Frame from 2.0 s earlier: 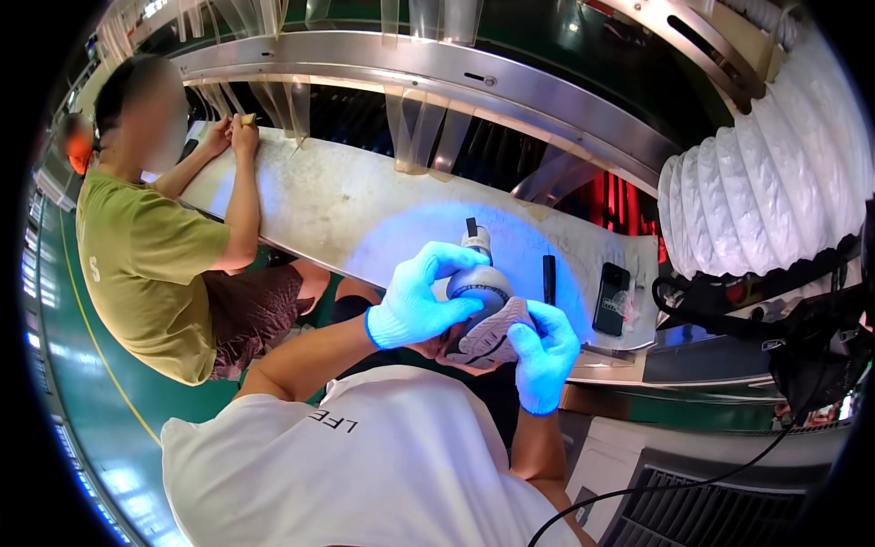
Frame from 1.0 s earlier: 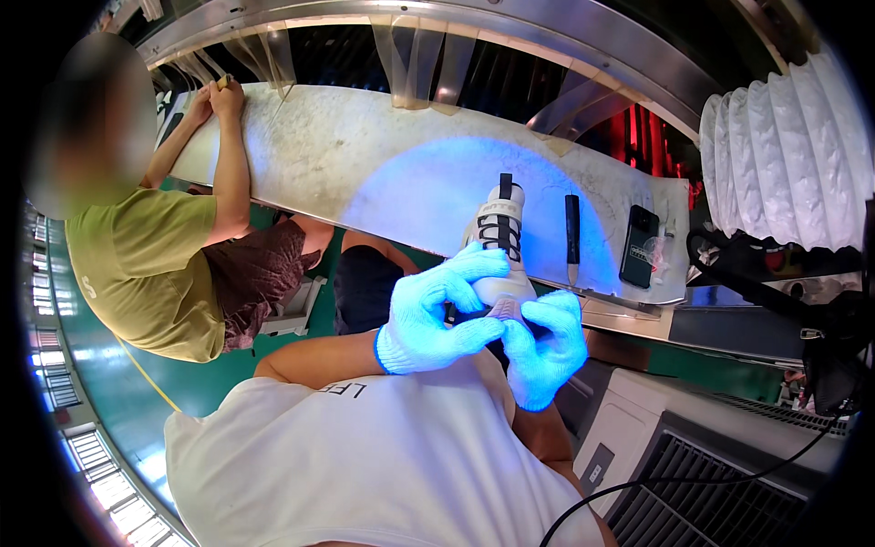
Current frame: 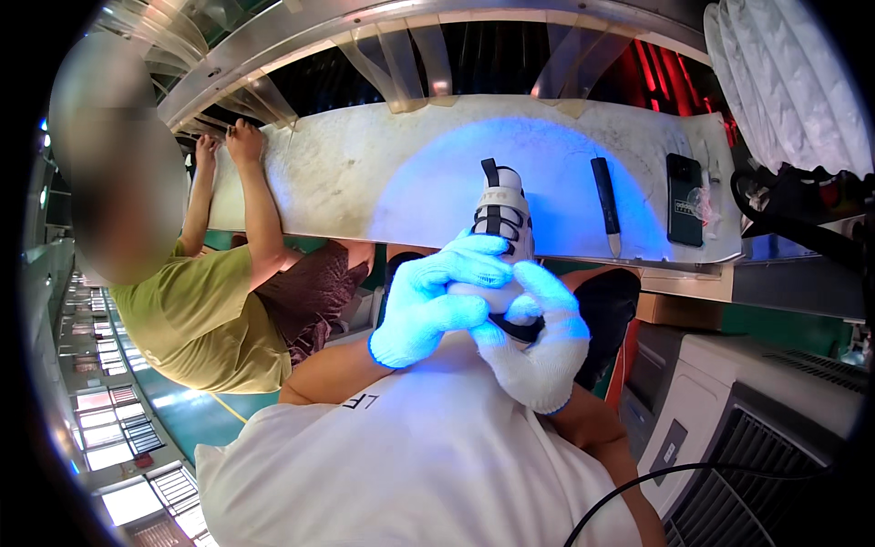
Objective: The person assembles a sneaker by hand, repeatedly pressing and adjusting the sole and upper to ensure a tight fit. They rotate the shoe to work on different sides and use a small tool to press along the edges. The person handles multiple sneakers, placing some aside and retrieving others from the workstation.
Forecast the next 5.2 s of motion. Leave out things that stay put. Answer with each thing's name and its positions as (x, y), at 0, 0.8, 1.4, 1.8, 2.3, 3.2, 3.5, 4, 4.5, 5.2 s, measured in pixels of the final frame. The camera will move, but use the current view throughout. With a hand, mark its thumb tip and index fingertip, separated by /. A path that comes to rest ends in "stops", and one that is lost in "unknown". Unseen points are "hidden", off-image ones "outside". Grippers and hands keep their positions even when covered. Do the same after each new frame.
grey and black sneaker: (500, 243) (507, 239) (474, 234) (476, 228) (467, 207) (462, 188) (458, 190) (479, 242) (455, 235) (456, 232)
left hand: (477, 319)/(496, 283) (474, 310)/(477, 262) (447, 280)/(439, 235) (443, 273)/(435, 230) (434, 248)/(425, 201) (440, 232)/(413, 199) (456, 214)/(418, 189) (451, 311)/(419, 226) (445, 279)/(433, 220) (437, 273)/(431, 217)
right hand: (473, 324)/(511, 270) (452, 299)/(506, 240) (437, 289)/(496, 227) (438, 279)/(486, 226) (440, 265)/(480, 208) (421, 245)/(455, 179) (423, 239)/(461, 175) (476, 299)/(521, 234) (429, 285)/(473, 215) (444, 282)/(483, 221)

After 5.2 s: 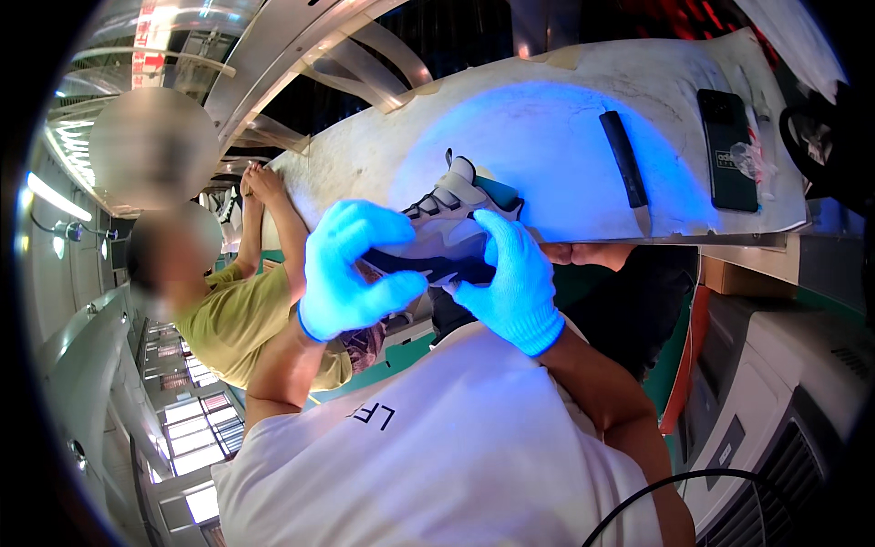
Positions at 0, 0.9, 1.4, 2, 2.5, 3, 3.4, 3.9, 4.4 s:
grey and black sneaker: (443, 232) (458, 222) (525, 238) (542, 238) (406, 279) (426, 252) (459, 247) (479, 251) (483, 268)
left hand: (418, 284)/(402, 227) (455, 266)/(422, 211) (354, 284)/(427, 192) (535, 304)/(534, 257) (446, 345)/(411, 308) (427, 342)/(419, 330) (493, 362)/(468, 321) (517, 375)/(519, 318) (499, 348)/(482, 299)
right hand: (451, 283)/(477, 212) (445, 283)/(466, 215) (512, 293)/(552, 216) (540, 315)/(616, 198) (390, 340)/(413, 264) (449, 382)/(443, 292) (478, 387)/(490, 292) (499, 363)/(490, 318) (487, 346)/(499, 280)

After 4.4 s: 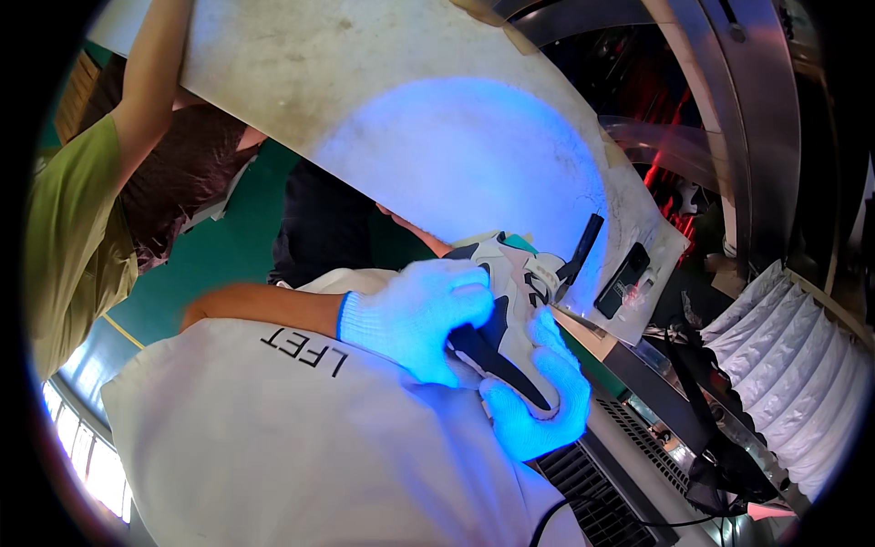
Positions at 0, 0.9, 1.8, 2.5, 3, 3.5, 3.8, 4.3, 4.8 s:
grey and black sneaker: (503, 312) (509, 206) (501, 229) (487, 226) (565, 230) (604, 299) (586, 313) (594, 308) (615, 321)
left hand: (458, 370)/(467, 326) (503, 309)/(533, 277) (470, 269)/(488, 232) (446, 170)/(489, 126) (528, 283)/(575, 210) (548, 303)/(592, 231) (532, 317)/(563, 240) (534, 318)/(596, 249) (581, 333)/(626, 276)
right hand: (483, 383)/(539, 347) (479, 301)/(523, 260) (497, 295)/(531, 243) (542, 258)/(565, 245) (539, 163)/(532, 147) (618, 339)/(640, 233) (568, 377)/(632, 253) (588, 377)/(614, 256) (613, 370)/(628, 264)

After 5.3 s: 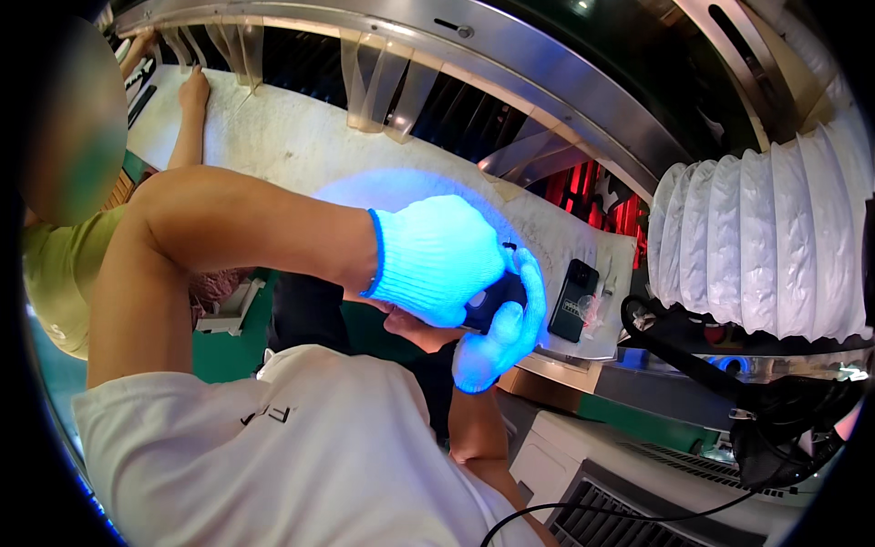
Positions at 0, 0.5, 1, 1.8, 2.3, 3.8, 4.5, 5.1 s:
grey and black sneaker: (492, 298) (458, 323) (434, 330) (354, 260) (344, 256) (332, 241) (373, 234) (393, 236)
black-handled knife tool: (508, 272) (508, 272) (508, 272) (459, 272) (413, 257) (401, 242) (468, 270) (503, 285)
left hand: (455, 315)/(457, 285) (445, 369)/(458, 322) (421, 375)/(440, 330) (328, 317)/(340, 214) (340, 328)/(340, 210) (325, 277)/(319, 182) (364, 275)/(357, 174) (380, 240)/(397, 183)
right hand: (518, 309)/(525, 257) (503, 352)/(513, 302) (475, 360)/(488, 319) (477, 231)/(465, 237) (487, 219)/(446, 226) (435, 206)/(405, 225) (387, 277)/(423, 257) (504, 243)/(500, 242)

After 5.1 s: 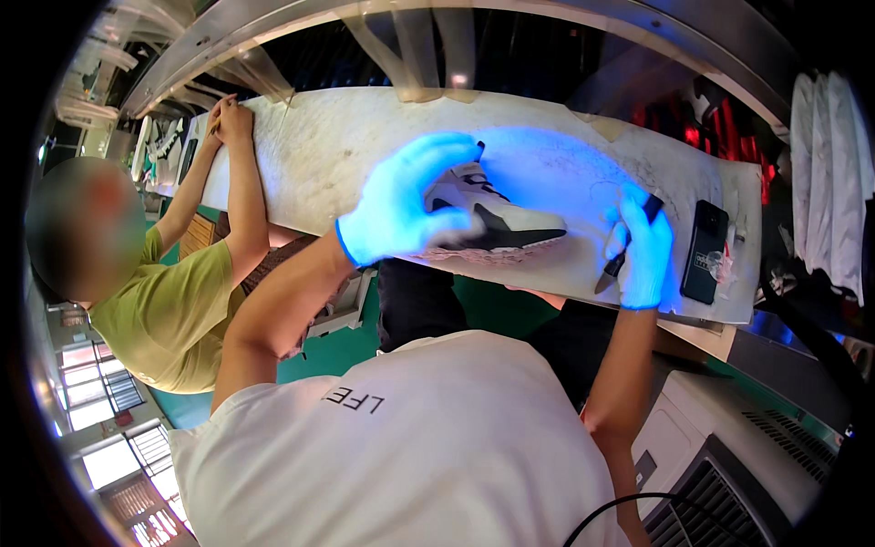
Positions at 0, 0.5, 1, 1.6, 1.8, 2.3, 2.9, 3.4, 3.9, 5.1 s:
grey and black sneaker: (485, 219) (522, 226) (525, 231) (521, 230) (525, 229) (524, 229) (531, 226) (532, 226) (532, 228) (515, 231)
black-handled knife tool: (626, 246) (629, 219) (604, 207) (609, 206) (617, 216) (611, 198) (606, 207) (597, 200) (615, 206) (638, 232)
left hand: (471, 226)/(474, 154) (441, 247)/(454, 205) (507, 276)/(515, 157) (519, 283)/(546, 177) (526, 284)/(547, 175) (525, 280)/(564, 186) (532, 272)/(562, 181) (538, 276)/(556, 176) (536, 280)/(553, 191) (523, 290)/(553, 221)
right hand: (619, 194)/(614, 192) (605, 188)/(595, 185) (561, 191)/(564, 185) (641, 156)/(609, 167) (667, 165)/(628, 180) (652, 140)/(606, 143) (664, 158)/(623, 149) (633, 139)/(609, 146) (670, 163)/(641, 161) (528, 282)/(547, 224)

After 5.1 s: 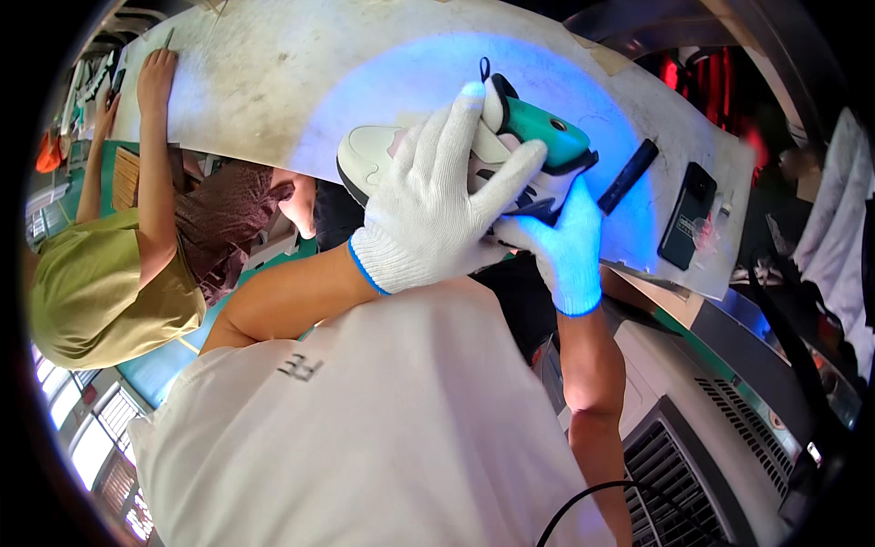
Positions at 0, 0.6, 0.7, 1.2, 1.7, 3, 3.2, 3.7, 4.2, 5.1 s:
grey and black sneaker: (485, 157) (481, 158) (492, 157) (482, 169) (468, 196) (513, 100) (515, 85) (516, 83) (509, 80) (509, 104)
black-handled knife tool: (625, 179) (625, 179) (625, 179) (625, 179) (625, 179) (635, 155) (612, 156) (558, 184) (550, 184) (620, 173)
left hand: (488, 228)/(541, 153) (453, 213)/(443, 107) (474, 206)/(457, 104) (472, 214)/(488, 105) (463, 243)/(459, 155) (515, 141)/(476, 69) (513, 128)/(485, 36) (481, 126)/(483, 40) (473, 121)/(476, 35) (362, 63)/(341, 43)
right hand: (497, 221)/(524, 153) (494, 209)/(549, 148) (493, 209)/(544, 156) (513, 241)/(516, 197) (512, 252)/(509, 183) (623, 137)/(677, 139) (601, 146)/(658, 135) (544, 155)/(552, 150) (538, 147)/(545, 142) (584, 138)/(587, 105)

